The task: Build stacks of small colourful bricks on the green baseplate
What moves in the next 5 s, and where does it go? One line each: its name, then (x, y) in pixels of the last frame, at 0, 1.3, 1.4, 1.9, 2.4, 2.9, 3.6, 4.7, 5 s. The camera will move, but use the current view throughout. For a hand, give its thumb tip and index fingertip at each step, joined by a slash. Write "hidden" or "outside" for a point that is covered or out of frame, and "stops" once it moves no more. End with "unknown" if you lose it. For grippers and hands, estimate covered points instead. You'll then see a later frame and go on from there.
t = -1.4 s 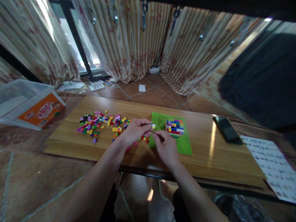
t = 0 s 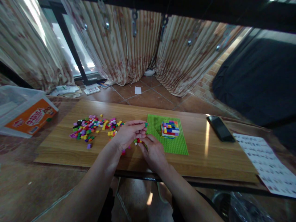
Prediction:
small green brick: (146, 125) (172, 141) (172, 141) (171, 131) hidden hidden hidden hidden hidden
left hand: (147, 126)/(147, 125) (174, 137)/(170, 146) (174, 137)/(169, 146) (163, 131)/(162, 135) (163, 132)/(164, 135) (164, 132)/(165, 135) (164, 133)/(165, 135) (123, 113)/(124, 116) (121, 115)/(123, 117)
right hand: (140, 143)/(138, 141) (173, 143)/(171, 141) (172, 143)/(170, 141) (173, 134)/(169, 131) (172, 133)/(170, 132) (172, 134)/(169, 132) (171, 135)/(167, 132) (130, 149)/(129, 146) (122, 158)/(123, 147)

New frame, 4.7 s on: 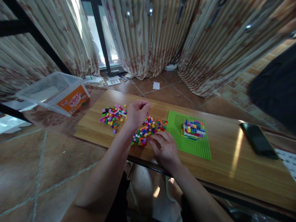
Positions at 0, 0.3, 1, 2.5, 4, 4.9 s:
left hand: (150, 105)/(151, 108) (148, 106)/(149, 109) (155, 111)/(155, 115) (171, 133)/(169, 133) (164, 130)/(165, 129) (162, 130)/(162, 129)
right hand: (151, 141)/(150, 138) (142, 147)/(144, 138) (150, 142)/(149, 139) (171, 131)/(169, 131) (163, 134)/(161, 134) (172, 130)/(171, 130)

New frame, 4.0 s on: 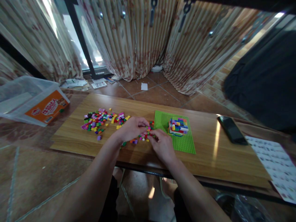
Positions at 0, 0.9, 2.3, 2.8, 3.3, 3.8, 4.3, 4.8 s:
small green brick: hidden hidden (177, 132) (182, 127) hidden hidden hidden hidden
left hand: (149, 132)/(151, 130) (147, 132)/(148, 130) (170, 133)/(174, 131) (169, 131)/(174, 128) (169, 132)/(172, 131) stops
right hand: (149, 136)/(147, 135) (157, 130)/(157, 131) (181, 134)/(178, 133) (185, 130)/(181, 129) (190, 128)/(188, 125) (184, 127)/(184, 123) (184, 128)/(186, 121) (183, 127)/(184, 123)

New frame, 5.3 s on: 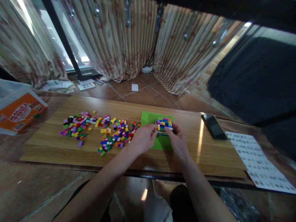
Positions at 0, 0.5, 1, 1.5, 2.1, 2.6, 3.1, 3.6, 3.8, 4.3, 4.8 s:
small purple brick: hidden hidden hidden hidden hidden hidden hidden (121, 145) (128, 137) (137, 134) (147, 131)
left hand: (156, 134)/(158, 132) (155, 133)/(157, 132) (154, 133)/(157, 131) (154, 133)/(156, 132) (155, 134)/(157, 133) (150, 130)/(153, 127) (115, 110)/(117, 107) (110, 112)/(113, 110) (119, 116)/(121, 116) (141, 131)/(140, 135) (141, 125)/(138, 131)
right hand: (166, 127)/(167, 122) (164, 127)/(167, 123) (168, 127)/(168, 125) (170, 126)/(169, 126) (171, 126)/(170, 126) (177, 124)/(174, 127) (134, 146)/(131, 145) (121, 148)/(120, 147) (126, 140)/(126, 138) (142, 131)/(142, 129) (146, 131)/(147, 131)

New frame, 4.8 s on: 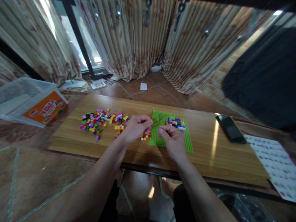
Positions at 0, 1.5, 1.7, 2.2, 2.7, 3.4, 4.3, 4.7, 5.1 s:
small purple brick: (160, 129) (181, 129) (180, 129) (182, 129) hidden hidden hidden hidden hidden
small orange brick: hidden (156, 120) (155, 120) (155, 120) (156, 121) (166, 129) (173, 129) stops
small purple brick: hidden hidden hidden hidden hidden hidden (169, 129) (169, 129) (185, 129)
left hand: (154, 123)/(151, 128) (158, 123)/(156, 126) (157, 123)/(156, 126) (158, 123)/(156, 126) (159, 124)/(157, 128) (166, 133)/(169, 135) (174, 133)/(172, 132) (174, 134)/(172, 132) (174, 136)/(172, 133)
right hand: (158, 129)/(159, 129) (182, 130)/(182, 129) (182, 130)/(183, 129) (182, 129)/(184, 128) (182, 128)/(184, 128) (169, 133)/(170, 129) (175, 128)/(171, 128) (175, 130)/(172, 130) (190, 126)/(186, 128)

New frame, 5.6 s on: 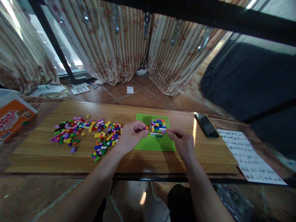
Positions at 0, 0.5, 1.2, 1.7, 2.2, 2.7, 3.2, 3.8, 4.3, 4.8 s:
small orange brick: (147, 128) (146, 127) (146, 128) (144, 126) (137, 122) hidden hidden hidden hidden hidden
small purple brick: (166, 131) (165, 131) (163, 129) (168, 138) stops
yellow brick: hidden hidden hidden hidden hidden hidden hidden hidden (116, 128) (148, 128)
left hand: (150, 132)/(147, 130) (149, 131)/(146, 129) (149, 132)/(147, 130) (147, 131)/(144, 129) (140, 125)/(137, 124) (103, 127)/(101, 125) (105, 142)/(108, 140) (108, 140)/(112, 142) (118, 132)/(115, 137) (148, 132)/(149, 130)
right hand: (168, 132)/(168, 131) (165, 131)/(167, 131) (164, 130)/(166, 131) (169, 124)/(170, 121) (149, 129)/(153, 119) (153, 140)/(160, 129) (125, 147)/(121, 147) (127, 144)/(123, 144) (140, 135)/(136, 134) (180, 123)/(178, 122)

